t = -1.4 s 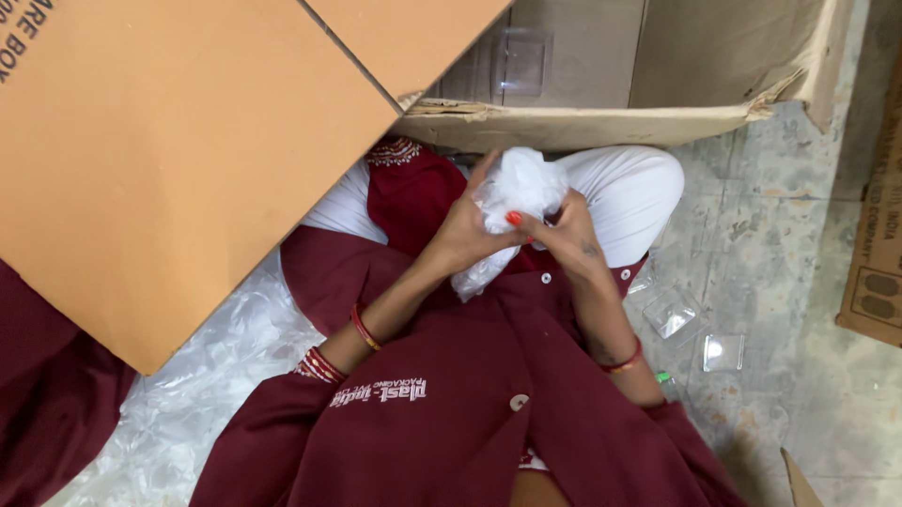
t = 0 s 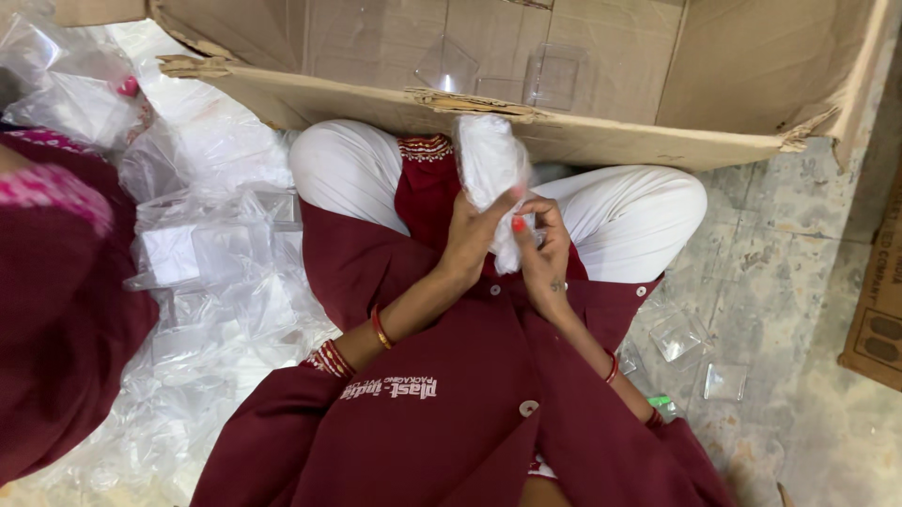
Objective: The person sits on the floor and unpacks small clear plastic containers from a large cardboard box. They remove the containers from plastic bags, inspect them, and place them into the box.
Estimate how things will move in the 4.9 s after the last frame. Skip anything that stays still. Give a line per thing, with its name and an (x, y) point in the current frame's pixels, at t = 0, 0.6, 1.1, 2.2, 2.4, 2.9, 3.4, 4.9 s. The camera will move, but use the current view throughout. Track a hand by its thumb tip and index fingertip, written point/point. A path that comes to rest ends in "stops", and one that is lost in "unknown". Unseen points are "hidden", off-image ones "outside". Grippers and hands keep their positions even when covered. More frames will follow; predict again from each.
bunch of thin plastic bags: (493, 176) (475, 175) (480, 233) (400, 247) (401, 251) (343, 178) (262, 55) (331, 107)
single clear plastic bag: hidden hidden hidden hidden hidden (442, 103) outside outside
left hand: (513, 188)/(517, 172) (485, 169)/(478, 152) (477, 176)/(477, 164) (386, 197)/(390, 189) (371, 189)/(389, 181) (364, 94)/(391, 97) outside (303, 21)/(299, 14)
right hand: (515, 221)/(519, 212) (489, 226)/(509, 189) (528, 197)/(526, 188) (431, 213)/(434, 204) (431, 208)/(427, 213) (498, 9)/(477, 15) outside (694, 260)/(728, 239)

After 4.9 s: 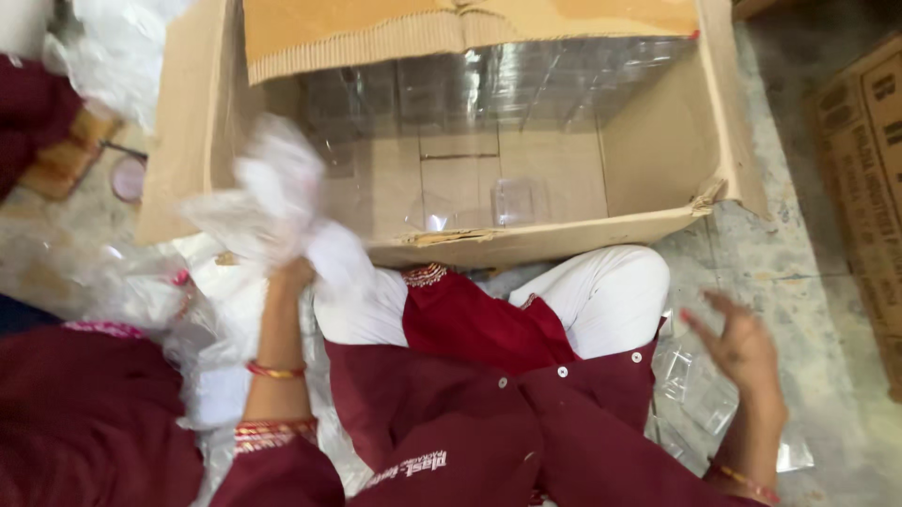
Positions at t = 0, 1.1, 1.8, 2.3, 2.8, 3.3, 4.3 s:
bunch of thin plastic bags: (335, 261) (449, 239) (390, 160) (390, 151) (372, 150) (371, 279) (216, 335)
single clear plastic bag: (261, 190) (507, 206) (426, 151) (418, 132) (414, 150) (416, 284) (268, 317)
clear square plastic container: hidden hidden hidden hidden (409, 110) (418, 262) (271, 310)
left hand: (310, 205)/(306, 201) (468, 172)/(478, 170) (408, 97)/(397, 88) (400, 95)/(385, 87) (372, 107)/(371, 115) (375, 232)/(391, 224) (257, 321)/(248, 322)
right hand: (680, 320)/(703, 295) (542, 136)/(526, 118) (458, 101)/(447, 79) (426, 76)/(433, 79) (453, 101)/(451, 99) (458, 222)/(457, 226) (491, 312)/(485, 317)

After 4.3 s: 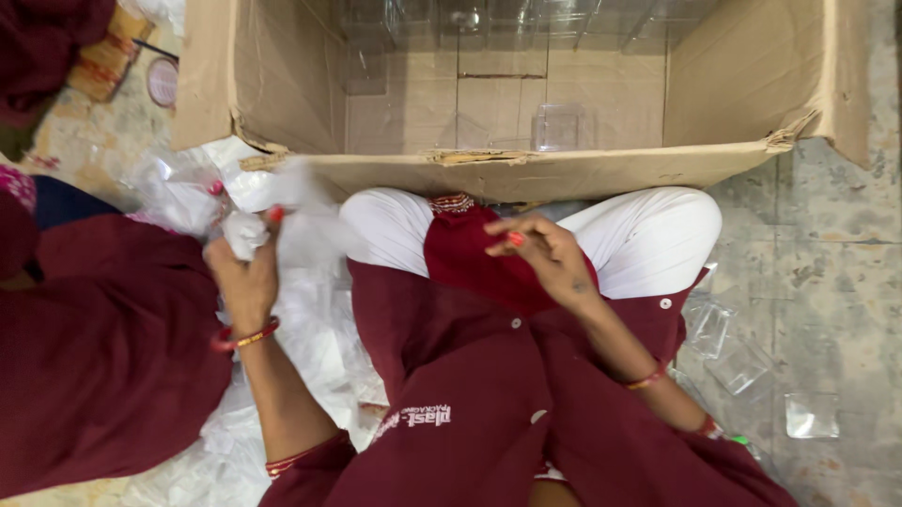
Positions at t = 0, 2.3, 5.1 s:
bunch of thin plastic bags: (247, 237) hidden (317, 116)
right hand: (518, 238)/(512, 243) (416, 42)/outside (610, 136)/(562, 123)

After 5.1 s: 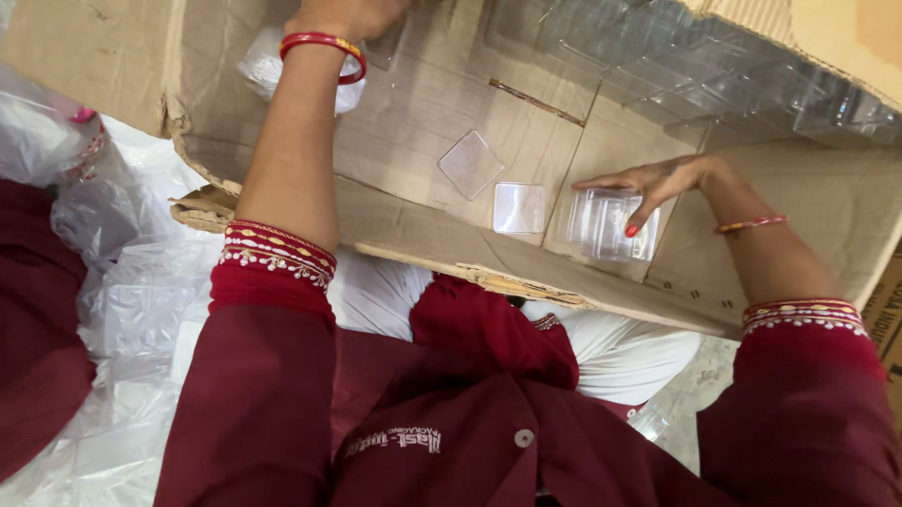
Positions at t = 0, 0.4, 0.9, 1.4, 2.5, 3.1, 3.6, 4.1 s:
bunch of thin plastic bags: (289, 70) (435, 84) (604, 340) (608, 328) (591, 339) (568, 371) (557, 387) (556, 379)
left hand: outside outside (698, 281)/(732, 242) (607, 309)/(616, 277) (592, 332)/(595, 303) (575, 356)/(578, 336) (557, 359)/(544, 349) (572, 334)/(582, 318)
right hand: (630, 234)/(580, 183) (651, 237)/(655, 166) (632, 315)/(667, 287) (644, 334)/(645, 332) (607, 346)/(615, 344) (587, 396)/(628, 356) (629, 375)/(635, 364) (621, 370)/(624, 373)

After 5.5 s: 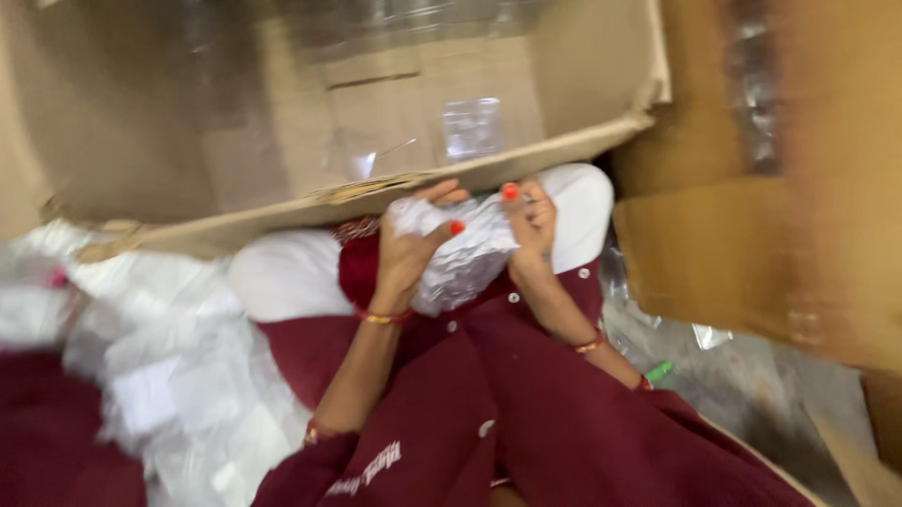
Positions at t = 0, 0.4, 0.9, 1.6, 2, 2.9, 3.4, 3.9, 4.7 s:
bunch of thin plastic bags: (458, 251) (454, 249) (439, 259) (445, 276) (442, 293) (489, 281) (452, 171) (429, 165) (424, 187)
clear square plastic container: (472, 127) (472, 127) (472, 127) (472, 127) (472, 127) (472, 127) hidden hidden (454, 124)
single clear plastic bag: hidden hidden hidden hidden (459, 237) (525, 231) (487, 134) (473, 139) (453, 136)
left hand: (456, 220)/(454, 193) (439, 211)/(438, 201) (417, 206)/(416, 200) (401, 198)/(423, 205) (407, 212)/(446, 214) (482, 207)/(512, 213) (438, 73)/(452, 74) (449, 101)/(431, 94) (399, 77)/(407, 75)
right hand: (507, 188)/(511, 203) (500, 194)/(502, 210) (481, 207)/(486, 222) (467, 209)/(472, 223) (503, 185)/(499, 187) (588, 171)/(587, 160) (571, 74)/(576, 23) (484, 120)/(474, 90) (500, 77)/(477, 50)

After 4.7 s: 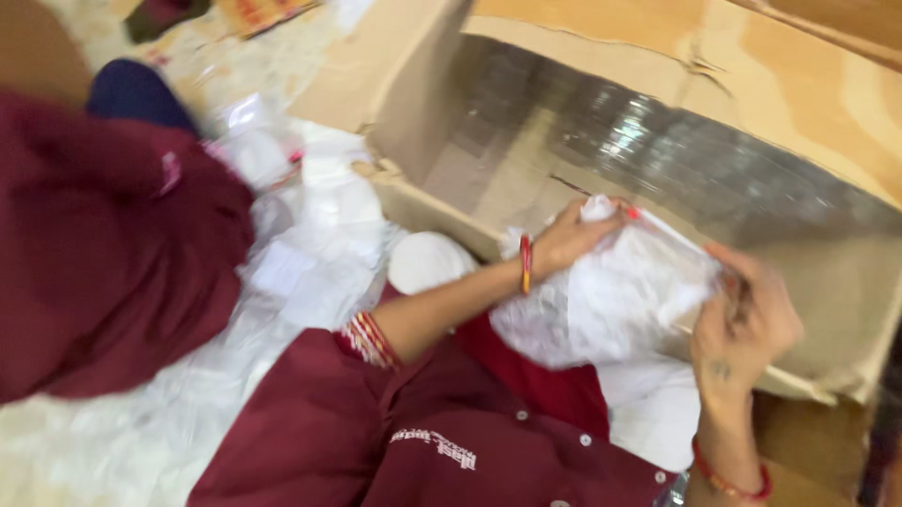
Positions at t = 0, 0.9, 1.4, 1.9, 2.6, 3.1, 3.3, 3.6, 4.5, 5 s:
bunch of thin plastic bags: (578, 303) (320, 285) (230, 300) (462, 310) (521, 362) (523, 378) (514, 388) (503, 388) (480, 435) (455, 415)
clear square plastic container: (651, 282) (373, 265) hidden hidden hidden hidden hidden hidden hidden hidden
single clear plastic bag: (641, 289) (369, 265) hidden hidden hidden hidden hidden hidden hidden hidden
left hand: (629, 218)/(633, 220) (337, 231)/(338, 202) (285, 221)/(279, 205) (480, 268)/(496, 243) (549, 326)/(561, 307) (540, 322)/(547, 313) (540, 319)/(538, 328) (514, 313)/(528, 320) (502, 344)/(521, 372) (478, 361)/(493, 382)

